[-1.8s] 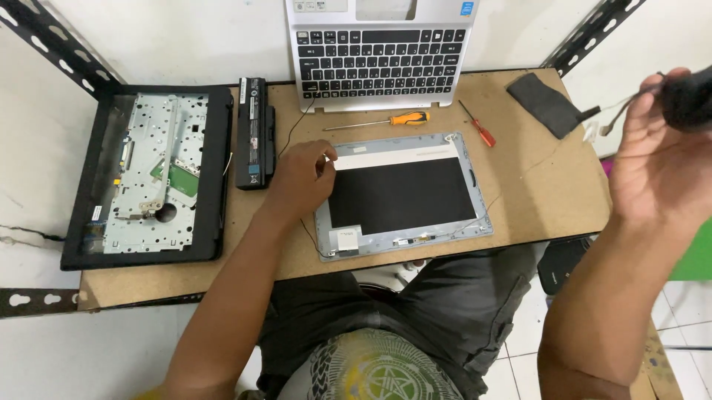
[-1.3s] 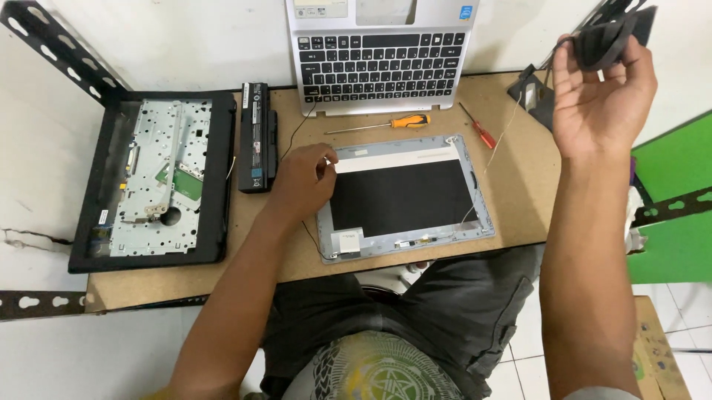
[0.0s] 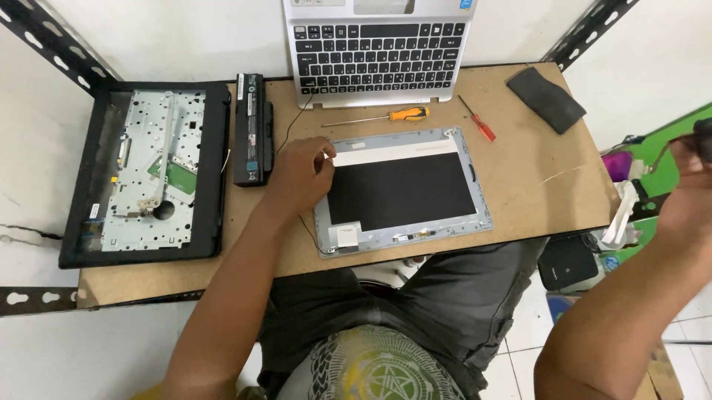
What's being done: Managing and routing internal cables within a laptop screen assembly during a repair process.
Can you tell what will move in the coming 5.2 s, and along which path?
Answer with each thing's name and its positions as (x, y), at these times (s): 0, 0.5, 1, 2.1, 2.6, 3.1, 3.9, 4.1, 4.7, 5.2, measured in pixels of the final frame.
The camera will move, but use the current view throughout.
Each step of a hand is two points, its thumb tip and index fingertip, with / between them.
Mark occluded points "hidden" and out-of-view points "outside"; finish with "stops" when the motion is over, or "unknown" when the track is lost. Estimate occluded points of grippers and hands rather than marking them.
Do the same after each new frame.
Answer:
small folded dark abrasive pad: hidden (624, 151) (563, 149) (418, 135) (373, 141) (359, 148) (395, 127) (390, 134) (324, 158) (352, 144)
thin display cable with connectors: hidden (574, 168) hidden (559, 171) stops
small metal hinge: (325, 157) (325, 157) (325, 157) (315, 160) (314, 152) (316, 151) (309, 156) (309, 157) hidden hidden
left hand: (326, 162)/(335, 163) (324, 163)/(336, 164) (326, 163)/(336, 163) (321, 158)/(327, 156) (318, 154)/(323, 149) (316, 152)/(320, 148) (320, 151)/(326, 146) (322, 149)/(327, 144) (311, 139)/(319, 136) (306, 143)/(314, 137)

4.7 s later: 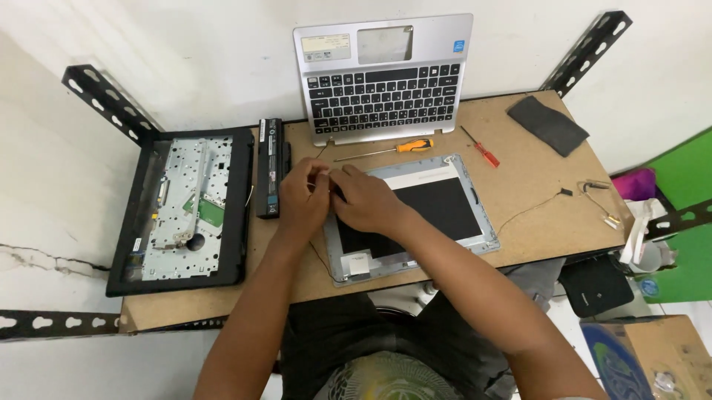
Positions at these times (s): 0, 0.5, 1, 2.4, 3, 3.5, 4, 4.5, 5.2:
small folded dark abrasive pad: (335, 189) (360, 175) (359, 183) (385, 164) (376, 177) (394, 163) (435, 146) (441, 145) (412, 165)
right hand: (332, 200)/(328, 186) (357, 180)/(349, 166) (353, 184)/(346, 170) (385, 174)/(380, 164) (373, 181)/(378, 170) (390, 167)/(395, 160) (428, 155)/(433, 146) (430, 148)/(435, 137) (407, 169)/(404, 156)

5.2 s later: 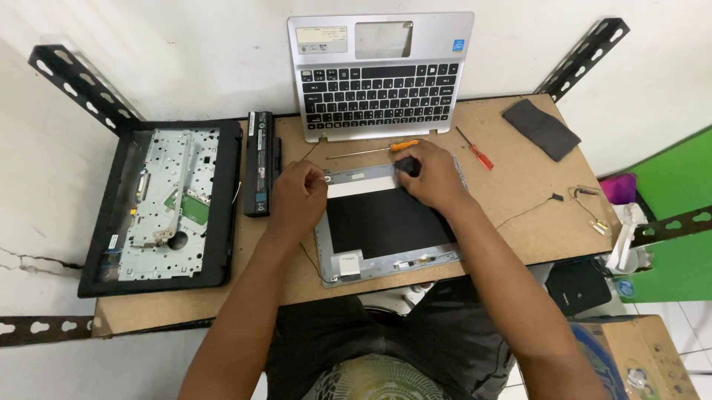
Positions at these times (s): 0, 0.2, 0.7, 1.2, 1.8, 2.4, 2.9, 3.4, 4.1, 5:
small folded dark abrasive pad: (407, 166) (416, 152) (395, 164) (410, 167) (384, 156) (376, 162) (373, 165) (357, 180) (348, 179) (354, 183)
left hand: (319, 183)/(323, 182) (319, 183)/(321, 182) (319, 183)/(322, 182) (318, 183)/(322, 181) (320, 184)/(322, 181) (321, 182)/(323, 180) (322, 181)/(323, 178) (349, 192)/(344, 167) (347, 186)/(340, 165) (349, 193)/(350, 176)
right hand: (402, 170)/(399, 156) (410, 159)/(406, 147) (396, 170)/(385, 158) (405, 173)/(400, 165) (378, 166)/(372, 152) (373, 172)/(366, 156) (370, 172)/(370, 152) (356, 186)/(355, 168) (343, 185)/(339, 182) (352, 185)/(346, 187)

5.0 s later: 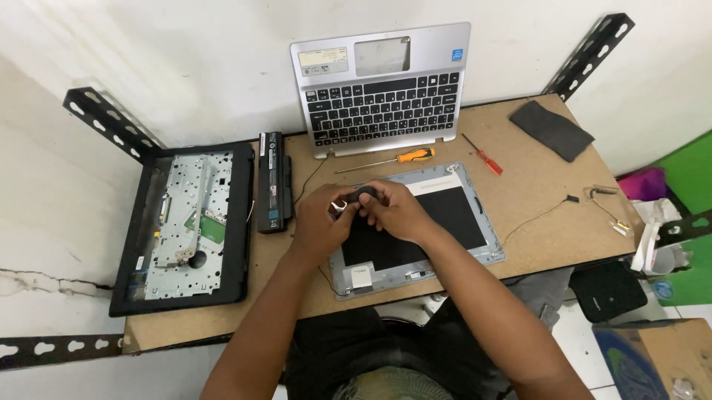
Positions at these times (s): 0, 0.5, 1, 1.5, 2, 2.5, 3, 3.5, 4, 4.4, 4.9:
small folded dark abrasive pad: (362, 194) (362, 195) (366, 191) (480, 159) (461, 171) (449, 175) (461, 169) (428, 180) (418, 183) (405, 188) (430, 175)
left hand: (356, 204)/(357, 188) (356, 203)/(355, 189) (361, 203)/(354, 193) (357, 204)/(353, 200) (349, 207)/(348, 199) (348, 206)/(348, 198) (347, 206)/(347, 198) (348, 204)/(346, 198) (337, 197)/(342, 193) (336, 199)/(342, 191) (345, 203)/(347, 193)
right hand: (359, 197)/(354, 199) (359, 195)/(354, 199) (364, 191)/(362, 198) (472, 162)/(477, 155) (455, 177)/(455, 169) (442, 182)/(445, 174) (454, 176)/(450, 164) (421, 187)/(417, 172) (413, 192)/(407, 176) (404, 197)/(403, 185) (427, 185)/(428, 168)

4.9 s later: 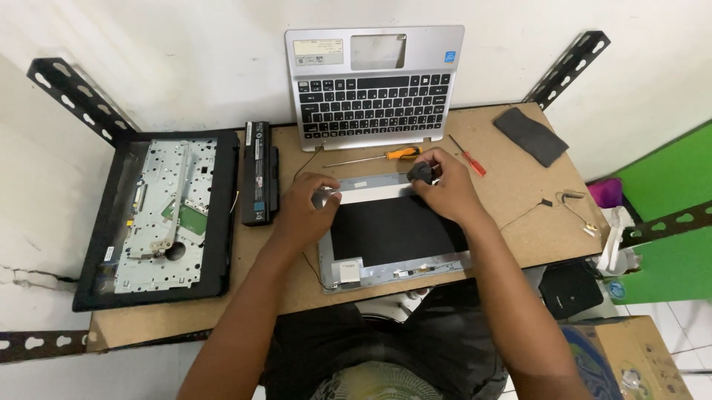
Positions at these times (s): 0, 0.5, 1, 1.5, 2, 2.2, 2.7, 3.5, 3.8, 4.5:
small folded dark abrasive pad: (421, 173) (391, 190) (372, 196) (363, 198) (356, 198) (359, 198) (366, 203) (361, 203) (360, 199) (369, 193)
small metal hinge: (326, 194) (328, 198) (341, 200) (340, 192) (338, 197) (340, 193) (343, 199) (337, 198) (335, 196) (287, 236)
left hand: (336, 198)/(339, 188) (339, 195)/(341, 188) (358, 201)/(354, 188) (357, 196)/(351, 187) (350, 192)/(347, 184) (353, 196)/(349, 186) (357, 205)/(353, 190) (354, 206)/(343, 195) (354, 201)/(350, 190) (365, 209)/(363, 184)
right hand: (417, 183)/(418, 167) (386, 198)/(384, 184) (363, 204)/(365, 193) (356, 205)/(361, 189) (357, 203)/(353, 185) (358, 204)/(357, 189) (357, 208)/(360, 199) (352, 206)/(358, 198) (354, 202)/(361, 195) (367, 197)/(370, 187)

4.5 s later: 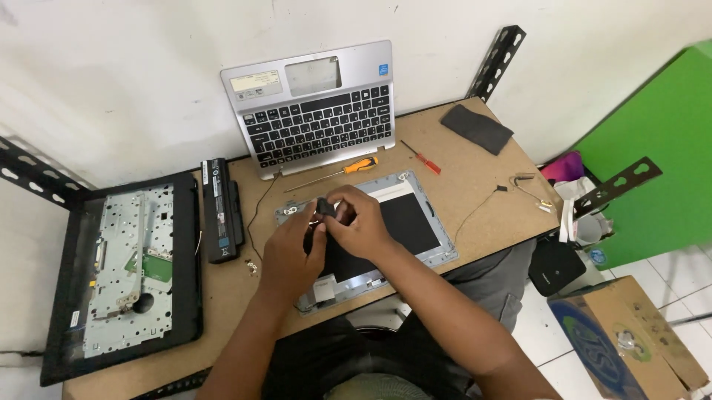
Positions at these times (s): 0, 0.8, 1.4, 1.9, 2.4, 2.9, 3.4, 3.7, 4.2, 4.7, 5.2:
small folded dark abrasive pad: (325, 209) (321, 212) (322, 212) (315, 213) (315, 215) (307, 222) (317, 210) (321, 212) (394, 169) (364, 197) (342, 217)
left hand: (322, 225)/(316, 201) (324, 239)/(310, 206) (316, 232)/(313, 207) (309, 229)/(307, 206) (314, 229)/(306, 218) (300, 227)/(299, 226) (308, 228)/(311, 212) (321, 234)/(319, 212) (338, 247)/(336, 227) (336, 247)/(333, 230) (334, 243)/(328, 223)
right hand: (325, 213)/(326, 202) (313, 220)/(324, 215) (313, 219)/(328, 216) (318, 214)/(327, 214) (320, 216)/(317, 202) (313, 226)/(309, 215) (310, 224)/(308, 197) (314, 229)/(308, 198) (390, 178)/(392, 160) (364, 198)/(358, 190) (340, 221)/(333, 207)

